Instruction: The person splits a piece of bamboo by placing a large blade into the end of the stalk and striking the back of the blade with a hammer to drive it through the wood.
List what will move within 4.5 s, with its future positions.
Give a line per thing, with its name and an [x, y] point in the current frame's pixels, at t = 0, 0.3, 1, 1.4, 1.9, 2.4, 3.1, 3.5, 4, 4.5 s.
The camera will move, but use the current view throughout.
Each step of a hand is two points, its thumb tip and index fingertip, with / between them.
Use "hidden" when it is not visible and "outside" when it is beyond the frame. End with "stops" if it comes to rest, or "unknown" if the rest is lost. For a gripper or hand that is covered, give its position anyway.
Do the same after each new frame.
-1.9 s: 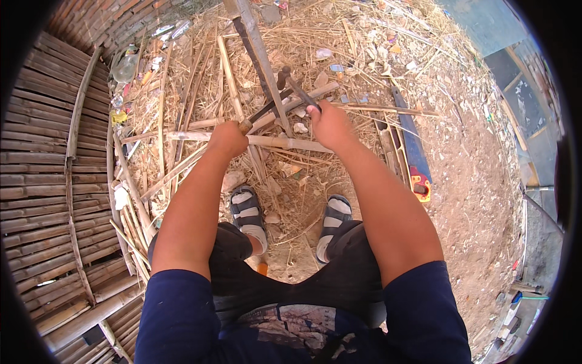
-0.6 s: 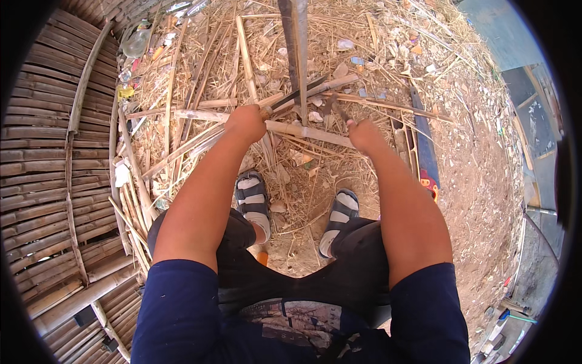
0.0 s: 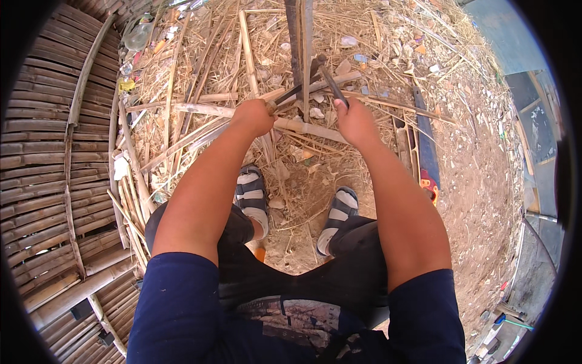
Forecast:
machete with wooden handle: [287, 95] [291, 94] [288, 98] [291, 96] [289, 97] [288, 100] [288, 100] [291, 102] [291, 105] [288, 118]
hammer: [330, 82] [361, 56] [330, 89] [363, 43] [368, 35] [360, 38] [351, 53] [344, 47] [344, 99] [327, 112]
pale gray bamboo strip: [307, 50] [311, 52] [308, 54] [312, 52] [309, 55] [306, 58] [303, 61] [313, 59] [304, 67] [298, 65]
dark thin bamboo strip: [295, 47] [298, 49] [295, 51] [299, 51] [297, 53] [295, 57] [292, 59] [300, 57] [294, 64] [286, 65]
left hand: [276, 119]/[260, 115] [278, 120]/[263, 114] [275, 122]/[262, 115] [275, 121]/[262, 116] [273, 123]/[262, 117] [271, 124]/[260, 117] [269, 125]/[258, 119] [274, 127]/[265, 121] [271, 132]/[266, 125] [271, 135]/[263, 131]
right hand: [339, 99]/[349, 106] [354, 89]/[360, 95] [337, 105]/[346, 111] [353, 78]/[358, 88] [357, 65]/[360, 77] [353, 70]/[359, 79] [350, 84]/[356, 91] [347, 72]/[352, 84] [350, 112]/[358, 120] [335, 119]/[343, 126]

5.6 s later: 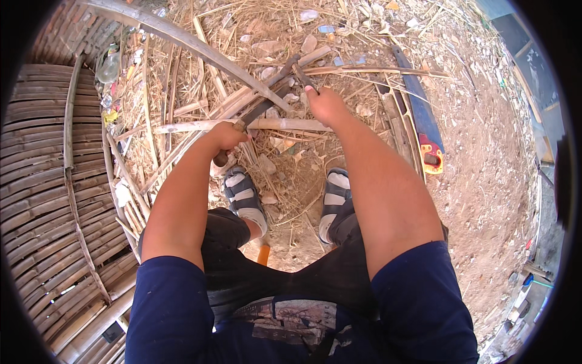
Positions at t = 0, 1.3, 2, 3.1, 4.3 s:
machete with wooden handle: [256, 113] [151, 136] [178, 122] [159, 39] hidden
hammer: [301, 76] [441, 187] [431, 180] [464, 140] outside
pale gray bamboo strip: [195, 45] [154, 117] stops
wide half-split bamboo stalk: [406, 127] [406, 127] [410, 157] [409, 103] [389, 96]
left hand: [249, 139]/[237, 142] [164, 172]/[161, 185] [187, 163]/[182, 174] [201, 113]/[189, 125] unknown
right hand: [309, 87]/[315, 100] [424, 200]/[431, 202] [415, 202]/[423, 203] [435, 170]/[442, 167] [351, 61]/[376, 57]

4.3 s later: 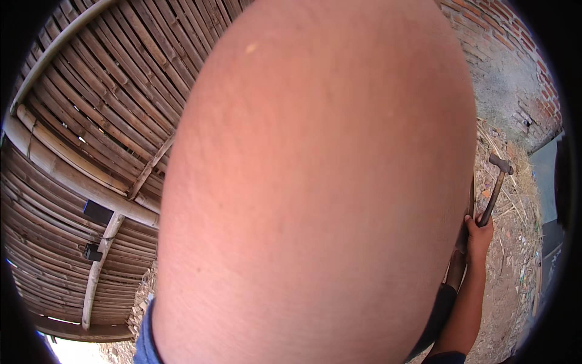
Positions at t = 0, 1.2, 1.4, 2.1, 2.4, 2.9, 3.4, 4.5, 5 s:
machete with wooden handle: hidden [392, 80] [393, 98] [411, 127] [423, 158] [418, 103] [396, 124] [438, 128] [477, 123]
hammer: [497, 187] [489, 174] [471, 191] [481, 162] [488, 170] [528, 187] [522, 175] [506, 179] [482, 168]
wide half-split bamboo stalk: [462, 246] [446, 148] [422, 148] [420, 159] [432, 170] [475, 164] [464, 157] [478, 172] [442, 154]
left hand: [419, 23]/[412, 34] [419, 103]/[405, 116] [423, 143]/[404, 138] [418, 176]/[408, 170] [430, 191]/[420, 182] [419, 155]/[403, 162] [400, 166]/[386, 177] [440, 180]/[421, 181] [457, 191]/[436, 183]
right hand: [470, 216]/[478, 220] [455, 202]/[463, 204] [437, 208]/[444, 210] [436, 184]/[447, 178] [445, 184]/[455, 183] [491, 174]/[494, 183] [486, 161]/[489, 167] [488, 186]/[491, 192] [459, 175]/[463, 182]

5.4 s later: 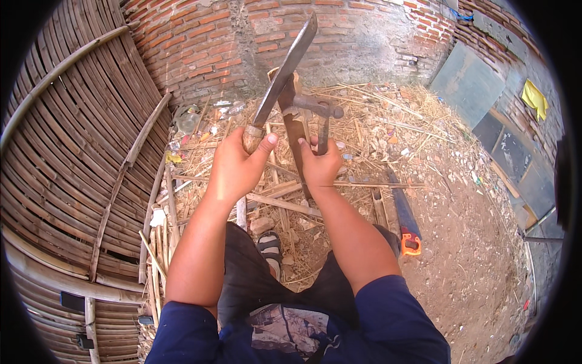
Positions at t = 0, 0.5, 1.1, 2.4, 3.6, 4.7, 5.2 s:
machete with wooden handle: [276, 89] [258, 79] [263, 102] [280, 144] [286, 139] [298, 143] [293, 142]
hammer: [323, 125] [356, 92] [330, 58] [357, 93] [354, 104] [357, 110] [351, 103]
wide half-split bamboo stalk: [295, 132] [283, 137] [280, 142] [286, 136] [288, 123] [306, 123] [297, 123]
left hand: [277, 135]/[253, 146] [240, 130]/[220, 126] [247, 148]/[224, 144] [264, 178]/[251, 174] [273, 168]/[260, 166] [288, 164]/[272, 166] [280, 165]/[265, 169]
right hand: [302, 141]/[314, 145] [348, 133]/[351, 136] [363, 82]/[370, 74] [362, 128]/[366, 121] [360, 137]/[361, 127] [362, 144]/[362, 135] [358, 137]/[359, 127]

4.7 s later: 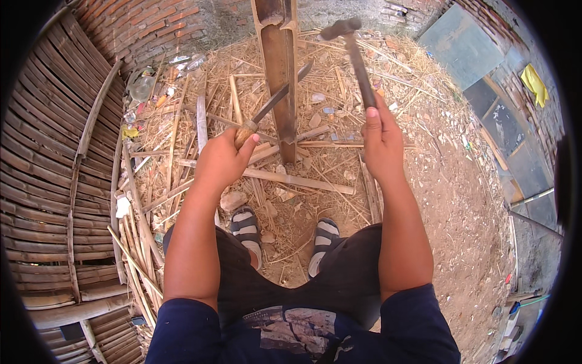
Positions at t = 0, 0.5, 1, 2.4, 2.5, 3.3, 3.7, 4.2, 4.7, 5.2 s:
machete with wooden handle: [269, 106] [262, 104] [256, 107] [260, 115] [261, 116] [264, 122] stops
hammer: [357, 62] [351, 52] [303, 106] [346, 63] [338, 68] [308, 103] [316, 103] [356, 69] [314, 90] [310, 107]
wide half-split bamboo stalk: [280, 77] [266, 77] [255, 77] [265, 90] [266, 90] [268, 89] [277, 91] [271, 91] [276, 90] [268, 90]
left hand: [256, 137]/[235, 140] [245, 138]/[227, 144] [241, 140]/[223, 150] [247, 143]/[228, 151] [247, 144]/[229, 151] [251, 147]/[233, 154] [256, 148]/[237, 155] [254, 149]/[235, 157] stops
right hand: [366, 111]/[363, 96] [361, 101]/[359, 86] [328, 126]/[328, 116] [344, 111]/[344, 97] [340, 113]/[340, 99] [324, 127]/[327, 117] [337, 121]/[338, 112] [355, 106]/[351, 98] [332, 120]/[333, 122] [324, 129]/[328, 133]

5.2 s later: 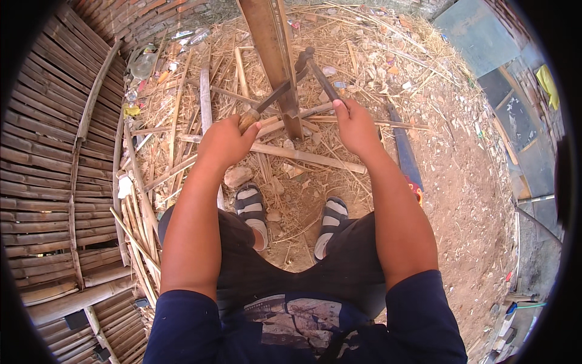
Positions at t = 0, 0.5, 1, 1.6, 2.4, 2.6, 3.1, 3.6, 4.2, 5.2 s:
machete with wooden handle: [275, 96] [272, 98] [274, 94] [274, 97] [275, 102] [278, 101] [277, 102] [277, 102] [272, 101] [280, 106]
hammer: [321, 78] [319, 82] [361, 61] [367, 50] [321, 84] [356, 48] [351, 54] [326, 63] [327, 64] [314, 100]
wide half-split bamboo stalk: [275, 59] [278, 63] [280, 77] [281, 71] [276, 61] [280, 65] [281, 66] [277, 67] [272, 70] [284, 70]
left hand: [258, 126]/[237, 134] [261, 123]/[239, 129] [265, 121]/[246, 123] [250, 126]/[235, 118] [249, 133]/[237, 129] [251, 135]/[240, 130] [255, 134]/[239, 132] [254, 135]/[240, 132] [250, 135]/[238, 131] [259, 137]/[244, 135]
right hand: [337, 102]/[340, 107] [332, 106]/[338, 111] [376, 89]/[364, 97] [379, 87]/[370, 95] [340, 105]/[346, 117] [357, 93]/[358, 100] [354, 94]/[358, 100] [339, 95]/[345, 104] [339, 94]/[346, 102] [323, 120]/[332, 128]

